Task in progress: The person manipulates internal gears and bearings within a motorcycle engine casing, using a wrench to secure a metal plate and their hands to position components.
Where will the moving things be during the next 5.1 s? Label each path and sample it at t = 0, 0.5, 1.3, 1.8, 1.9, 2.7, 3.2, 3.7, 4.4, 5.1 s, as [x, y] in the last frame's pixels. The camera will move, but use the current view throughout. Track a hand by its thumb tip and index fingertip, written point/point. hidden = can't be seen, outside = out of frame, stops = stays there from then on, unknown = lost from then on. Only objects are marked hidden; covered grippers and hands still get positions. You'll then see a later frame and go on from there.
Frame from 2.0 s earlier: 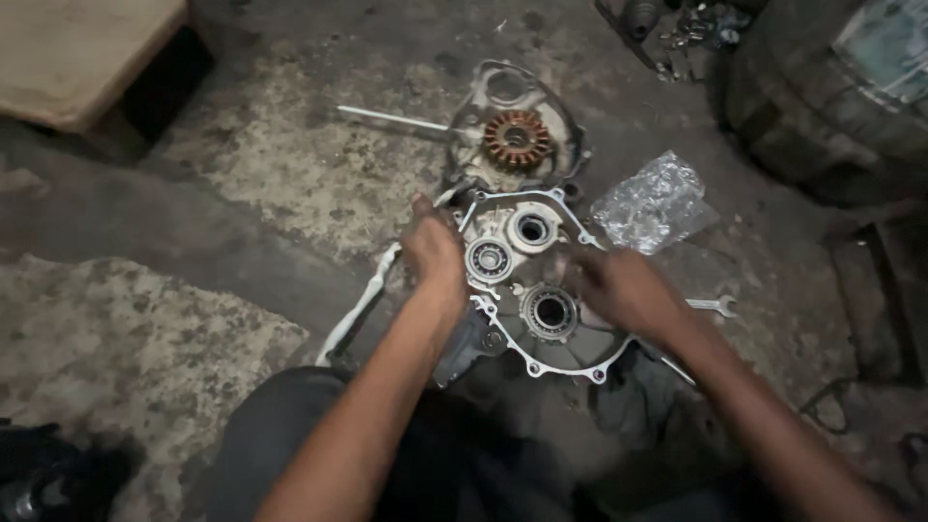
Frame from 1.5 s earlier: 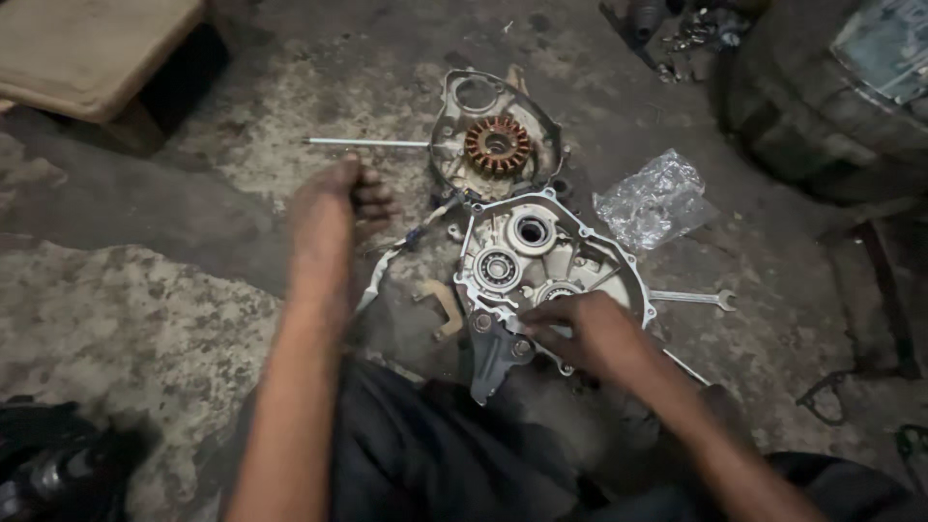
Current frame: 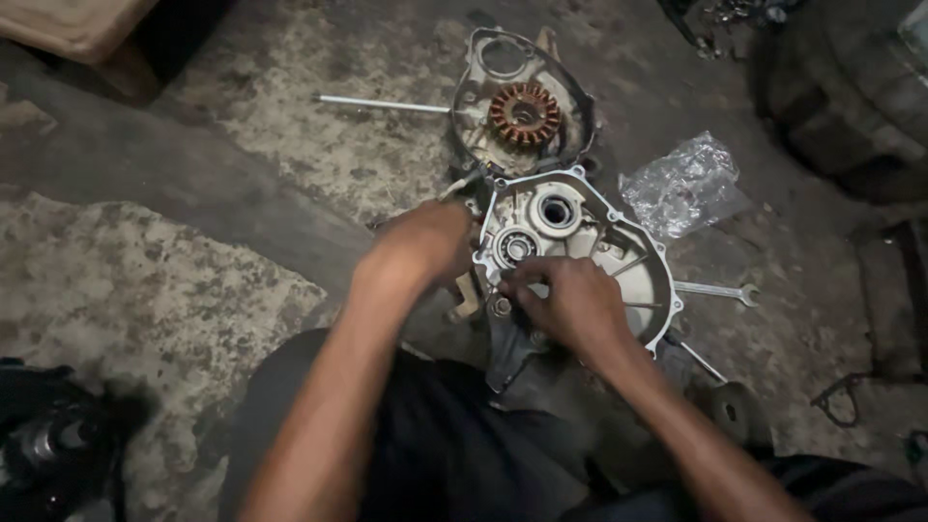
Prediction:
flat slotted metal blade: hidden hidden hidden hidden hidden [477, 303] [495, 217] [503, 227] [486, 211] [494, 213]
left hand: [456, 248]/[456, 237] [446, 215]/[445, 200] [431, 214]/[438, 194] [471, 274]/[457, 272] [478, 278]/[463, 281] [435, 244]/[435, 248] [468, 199]/[464, 196] [482, 201]/[480, 207] stops
right hand: [510, 292]/[513, 281] [497, 285]/[504, 274] [491, 286]/[496, 278] [491, 283]/[498, 275] [491, 282]/[501, 277] [494, 323]/[494, 303] [497, 231]/[505, 210] [489, 226]/[495, 209] [483, 223]/[496, 212] [497, 224]/[508, 214]

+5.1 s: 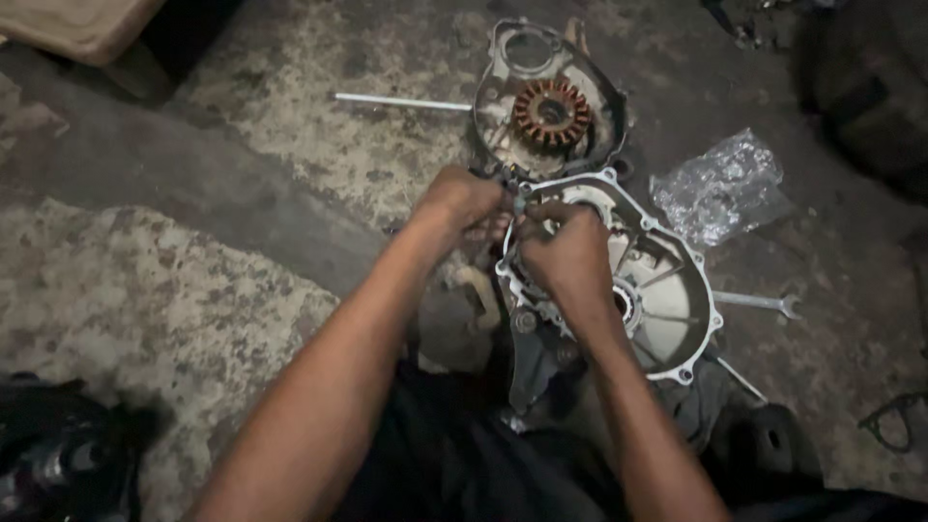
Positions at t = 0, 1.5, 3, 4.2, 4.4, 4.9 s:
flat slotted metal blade: [522, 212] hidden [505, 239] [505, 235] stops
left hand: [511, 203]/[510, 206] [490, 207]/[500, 204] [488, 216]/[502, 196] [491, 220]/[514, 204] [492, 223]/[508, 207] [496, 214]/[513, 203]
right hand: [525, 224]/[536, 213] [524, 237]/[521, 230] [525, 230]/[515, 206] stops

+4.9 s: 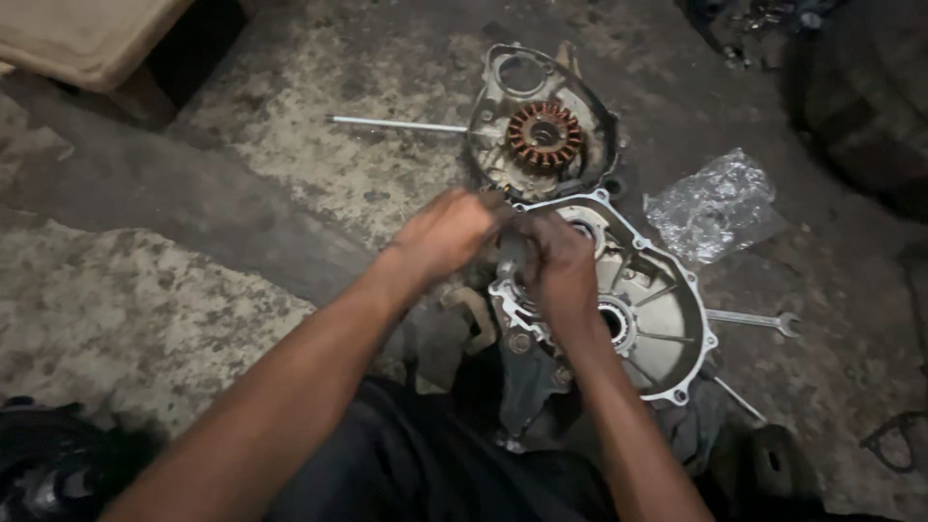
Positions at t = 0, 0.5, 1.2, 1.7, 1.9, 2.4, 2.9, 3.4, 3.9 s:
flat slotted metal blade: [509, 252] [508, 252] [514, 251] [511, 234] [517, 220] [582, 162] [567, 161] [578, 161] [560, 169]
left hand: [495, 234]/[512, 223] [483, 238]/[499, 224] [487, 232]/[497, 226] [482, 220]/[501, 216] [491, 208]/[495, 209] [502, 198]/[513, 178] [503, 207]/[520, 182] [504, 212]/[497, 145] [485, 192]/[495, 159]
right hand: [534, 241]/[517, 224] [531, 240]/[528, 234] [540, 235]/[530, 220] [533, 229]/[535, 220] [528, 225]/[530, 208] [558, 187]/[574, 183] [549, 182]/[568, 175] [557, 176]/[572, 170] [548, 181]/[562, 183]

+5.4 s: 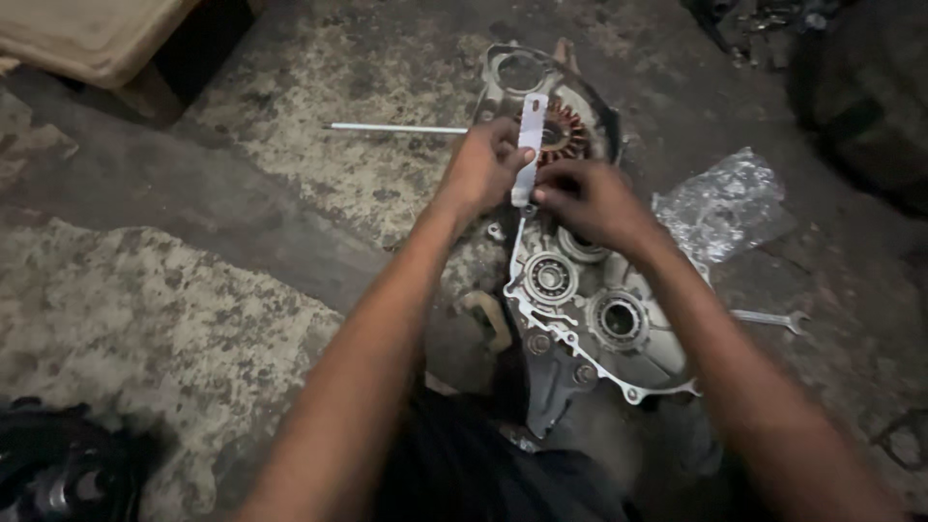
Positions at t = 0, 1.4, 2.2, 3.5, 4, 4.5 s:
steel open-ended wrench: [761, 318] [759, 156] [597, 45] [549, 84] [553, 102] [557, 86]
left hand: [530, 153]/[530, 141] [525, 151]/[530, 120] [525, 152]/[526, 137] [529, 154]/[531, 141] [534, 158]/[532, 142] [527, 160]/[524, 140]
right hand: [536, 192]/[535, 181] [781, 187]/[772, 149] [603, 61]/[600, 30] [585, 90]/[570, 66] [613, 97]/[605, 94] [610, 106]/[616, 98]

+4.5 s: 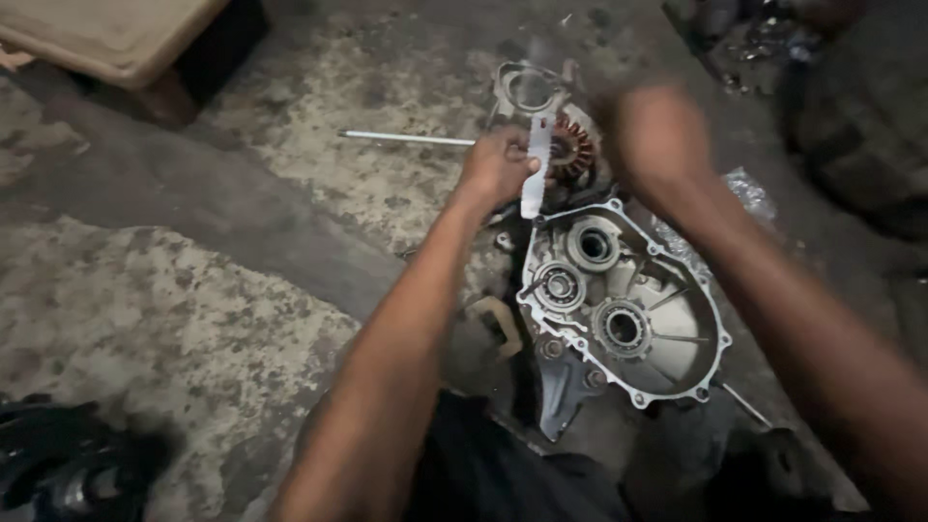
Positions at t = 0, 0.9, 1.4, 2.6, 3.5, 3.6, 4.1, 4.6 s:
steel open-ended wrench: [573, 90] [558, 94] [558, 98] [577, 88] [598, 58] [582, 103] stops
left hand: [531, 167]/[528, 149] [522, 164]/[516, 152] [524, 162]/[522, 147] [540, 159]/[544, 140] [545, 159]/[550, 143] [546, 161]/[552, 142] [547, 162]/[556, 139] [546, 166]/[552, 149]
right hand: [615, 114]/[620, 107] [595, 130]/[565, 91] [585, 132]/[568, 97] [611, 121]/[597, 85] [639, 108]/[611, 66] [617, 132]/[594, 108] [626, 137]/[630, 128] [618, 154]/[592, 135]

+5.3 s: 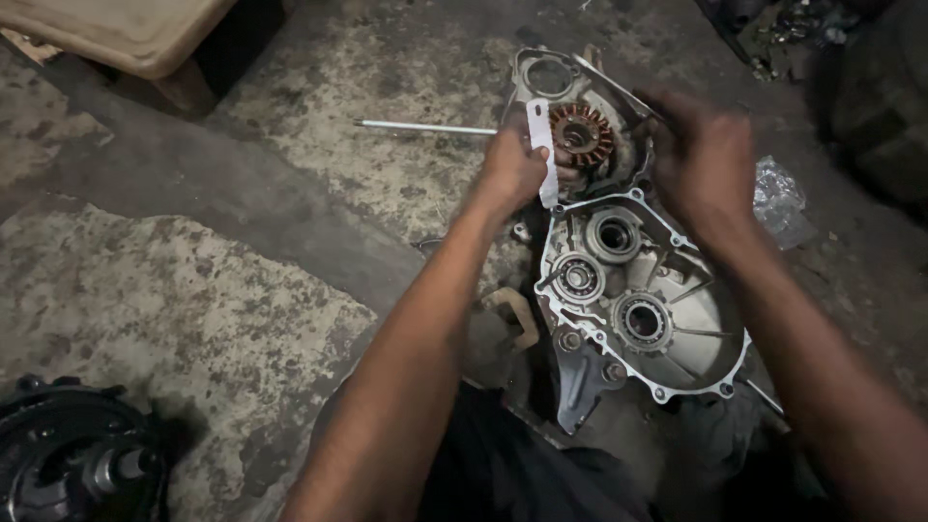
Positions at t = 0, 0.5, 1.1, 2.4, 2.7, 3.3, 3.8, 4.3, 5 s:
flat slotted metal blade: [544, 152] [550, 153] [534, 156] [522, 145] [520, 155] [530, 153] [534, 151] [534, 154] [533, 144]
steel open-ended wrench: [619, 90] [604, 103] [544, 80] [547, 49] [582, 30] [610, 86] [576, 103] [561, 66] [588, 67]
left hand: [545, 151]/[546, 115] [550, 151]/[550, 117] [532, 152]/[523, 118] [530, 162]/[511, 136] [525, 156]/[508, 136] [534, 157]/[521, 138] [536, 160]/[521, 134] [534, 153]/[525, 131] [540, 163]/[531, 143]
right hand: [655, 122]/[641, 86] [641, 135]/[621, 101] [598, 118]/[560, 73] [611, 99]/[570, 57] [631, 90]/[620, 68] [661, 131]/[638, 92] [635, 149]/[600, 106] [625, 119]/[592, 72] [633, 103]/[616, 75]

